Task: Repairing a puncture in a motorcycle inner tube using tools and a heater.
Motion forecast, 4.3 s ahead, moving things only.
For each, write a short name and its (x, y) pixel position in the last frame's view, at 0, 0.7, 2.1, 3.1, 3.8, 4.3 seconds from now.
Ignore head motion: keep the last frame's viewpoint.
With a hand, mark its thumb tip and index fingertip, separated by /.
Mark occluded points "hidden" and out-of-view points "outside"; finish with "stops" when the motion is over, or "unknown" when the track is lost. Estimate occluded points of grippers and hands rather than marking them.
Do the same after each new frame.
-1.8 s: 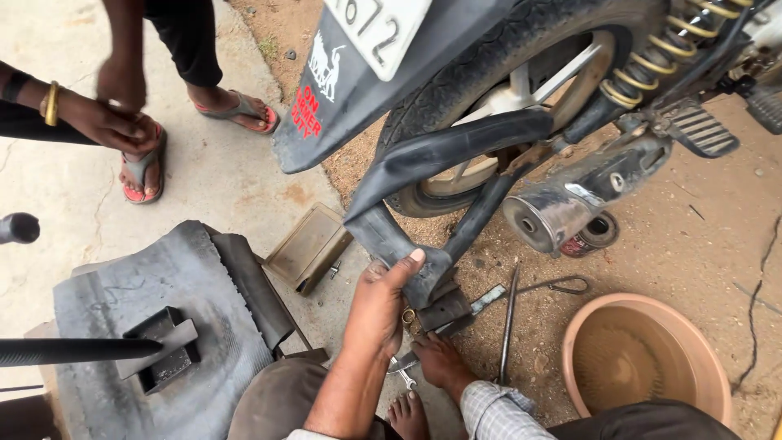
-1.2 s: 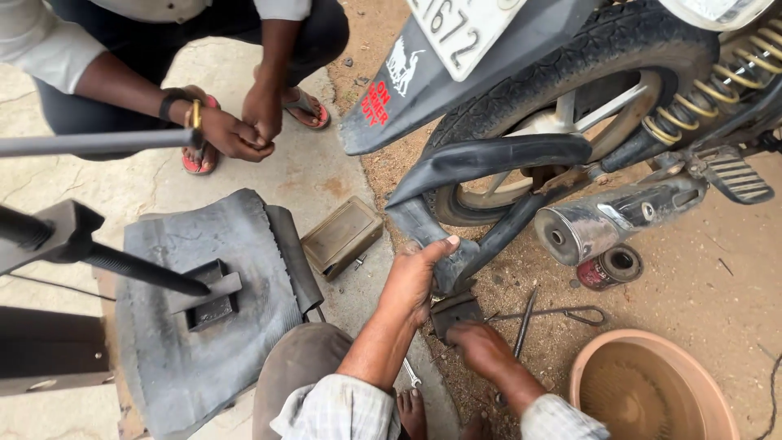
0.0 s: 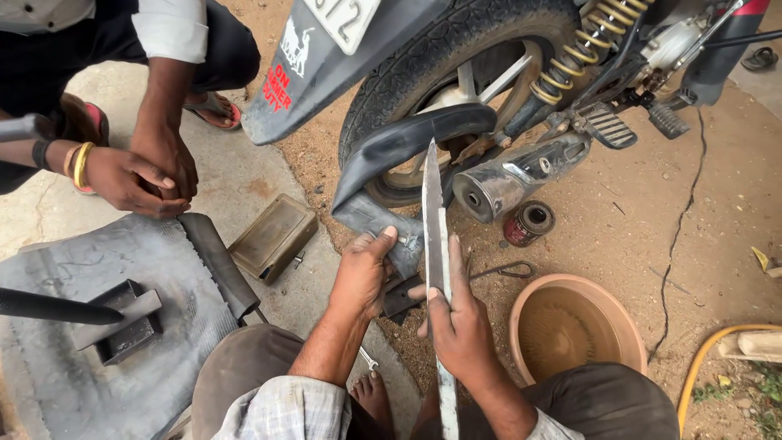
long steel knife: (437, 263) (438, 251) (422, 240) (433, 244) (430, 280) (444, 255)
left hand: (390, 230)/(395, 239) (406, 239)/(409, 252) (397, 233)/(393, 249) (398, 235)/(397, 245) (395, 237)/(392, 247) (408, 233)/(397, 220)
right hand: (435, 291)/(456, 236) (432, 284)/(453, 230) (424, 279)/(442, 223) (436, 284)/(451, 226) (439, 323)/(449, 271) (438, 289)/(459, 236)

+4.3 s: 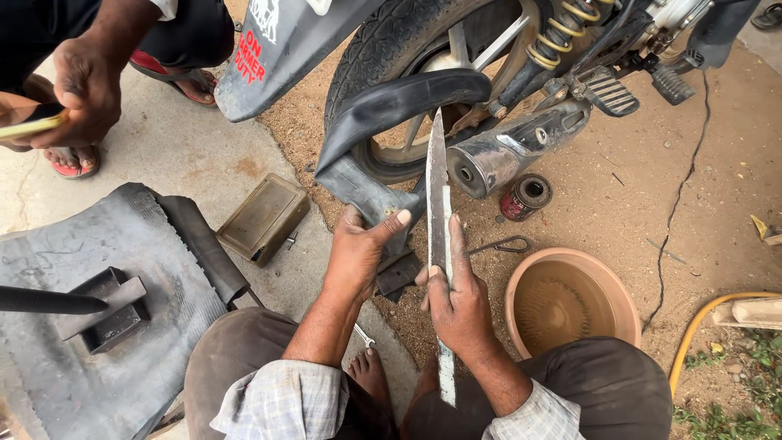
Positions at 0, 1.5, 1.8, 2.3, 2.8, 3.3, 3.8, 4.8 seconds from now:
long steel knife: (440, 238) (418, 263) (425, 225) (409, 237) (453, 215) (422, 184) (522, 230) (447, 282)
tiny wooden stick: hidden hidden (387, 214) (380, 216) (382, 214) (387, 215) (463, 239) hidden
left hand: (404, 215)/(392, 202) (391, 216)/(392, 215) (391, 215)/(392, 219) (388, 219)/(387, 220) (387, 216)/(392, 214) (386, 215)/(389, 217) (344, 185)/(355, 183) (356, 204)/(362, 212)
right hand: (435, 273)/(457, 218) (424, 303)/(434, 256) (432, 266)/(443, 211) (418, 278)/(424, 226) (441, 260)/(438, 234) (394, 232)/(404, 219) (470, 254)/(475, 246) (411, 310)/(410, 297)

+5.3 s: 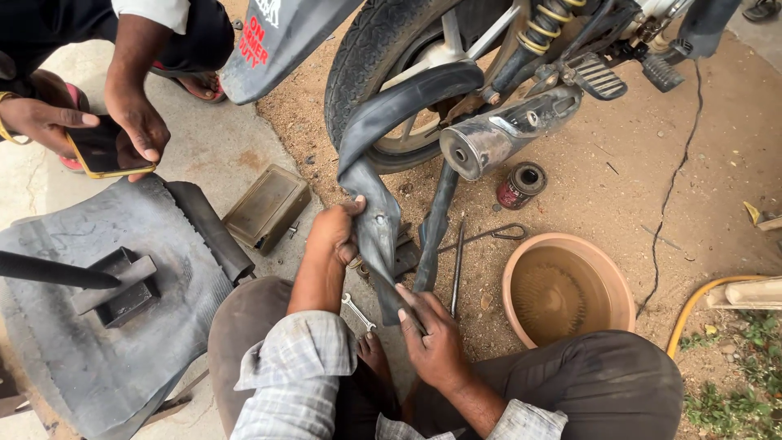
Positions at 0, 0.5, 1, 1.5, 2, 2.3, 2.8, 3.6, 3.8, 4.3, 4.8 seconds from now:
black rubber inner tube: (362, 177) (359, 158) (335, 143) (345, 155) (345, 159) (359, 147) (356, 137) (353, 143) stops
long steel knife: (413, 318) (449, 275) (554, 253) (529, 290) (438, 265) (440, 220) (434, 170) (416, 152) (410, 153) (399, 160) (404, 184)
left hand: (364, 199)/(370, 201) (364, 185)/(371, 188) (307, 159)/(328, 147) (318, 163)/(339, 153) (342, 184)/(359, 189) (367, 182)/(386, 183) (383, 174)/(394, 178) (373, 181)/(381, 192) stops
right hand: (400, 318)/(399, 286) (432, 291)/(424, 271) (499, 295)/(477, 293) (503, 357)/(474, 363) (449, 322)/(432, 321) (444, 278)/(434, 278) (432, 235)/(443, 202) (420, 217)/(439, 178) (419, 220)/(435, 180) (422, 225)/(430, 182) (430, 249)/(437, 205)

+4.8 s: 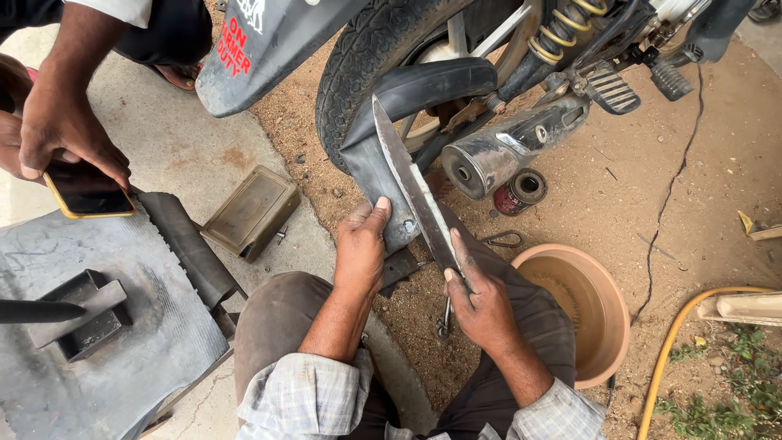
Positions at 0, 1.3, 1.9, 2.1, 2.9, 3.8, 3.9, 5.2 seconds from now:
black rubber inner tube: (364, 156) (376, 154) (395, 133) (397, 137) (378, 154) stops
long steel knife: (422, 205) (431, 155) (396, 173) (395, 177) (432, 220) (428, 176) (420, 162) (435, 222)
left hand: (383, 200)/(394, 209) (396, 203)/(411, 210) (408, 204)/(421, 206) (408, 206)/(422, 209) (397, 202)/(411, 206) (401, 200)/(415, 205) (402, 201)/(417, 204) (394, 201)/(408, 204)
right hand: (447, 277)/(457, 230) (443, 236)/(462, 192) (448, 243)/(450, 200) (453, 248)/(452, 206) (463, 291)/(470, 251) (448, 259)/(461, 217) (444, 251)/(457, 208) (442, 296)/(458, 255)

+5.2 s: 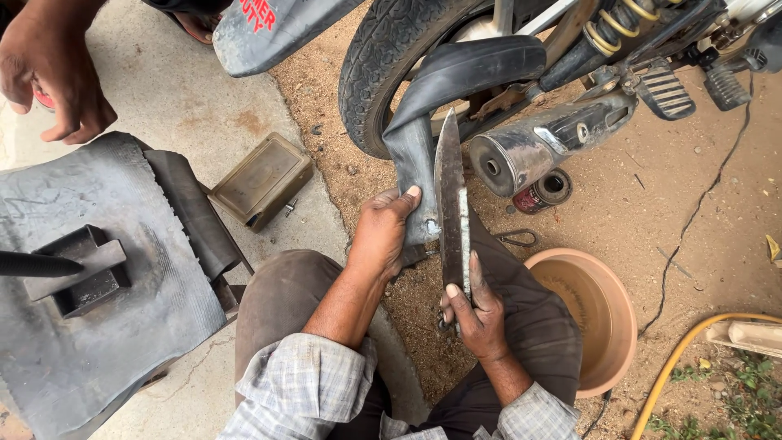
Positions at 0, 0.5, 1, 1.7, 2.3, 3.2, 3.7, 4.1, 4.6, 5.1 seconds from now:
black rubber inner tube: (408, 137) (403, 138) (389, 135) (388, 129) stops
long steel knife: (453, 214) (451, 243) (460, 230) (456, 142) (456, 153) (461, 176) (453, 210) (439, 238) (464, 153) (449, 143)
left hand: (415, 188)/(429, 193) (410, 188)/(422, 191) (409, 178)/(423, 185) (409, 177)/(422, 194) (413, 179)/(424, 199) (416, 182)/(421, 206) (415, 183)/(417, 209) (410, 179)/(421, 196) (409, 179)/(424, 190) (412, 181)/(427, 191)
right hand: (452, 291)/(473, 251) (451, 311)/(469, 273) (455, 297)/(475, 257) (451, 230)/(475, 187) (450, 236)/(474, 195) (444, 252)/(470, 213) (448, 274)/(468, 238) (446, 294)/(461, 259) (453, 237)/(481, 199) (445, 229)/(471, 189)

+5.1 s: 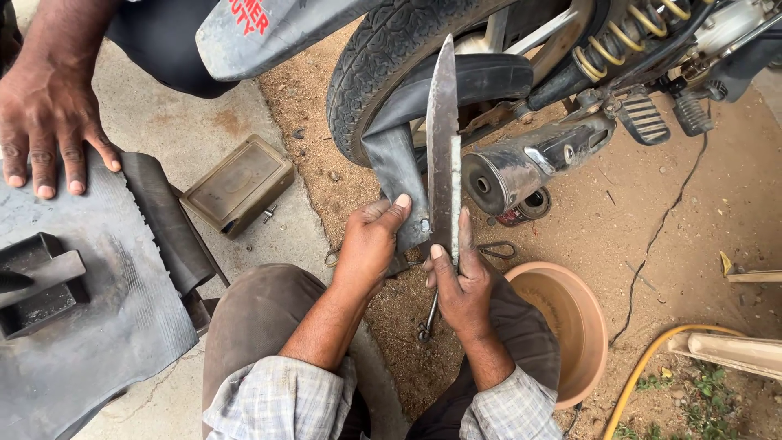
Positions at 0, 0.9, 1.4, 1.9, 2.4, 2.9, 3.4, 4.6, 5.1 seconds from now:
long steel knife: (445, 161) (436, 231) (430, 262) (449, 196) (457, 199) (443, 232) (432, 259) (443, 220) (428, 271)
left hand: (406, 199)/(420, 210) (401, 202)/(415, 213) (398, 202)/(414, 212) (411, 207)/(427, 216) (418, 216)/(430, 222) (409, 212)/(421, 221) (404, 209)/(416, 220) (407, 212)/(419, 226) (403, 205)/(416, 217)
right hand: (436, 250)/(465, 210) (424, 305)/(451, 269) (417, 335)/(445, 298) (434, 273)/(466, 234) (435, 275)/(470, 237) (421, 306)/(455, 269) (414, 333)/(445, 296) (420, 293)/(457, 254) (414, 343)/(441, 305)

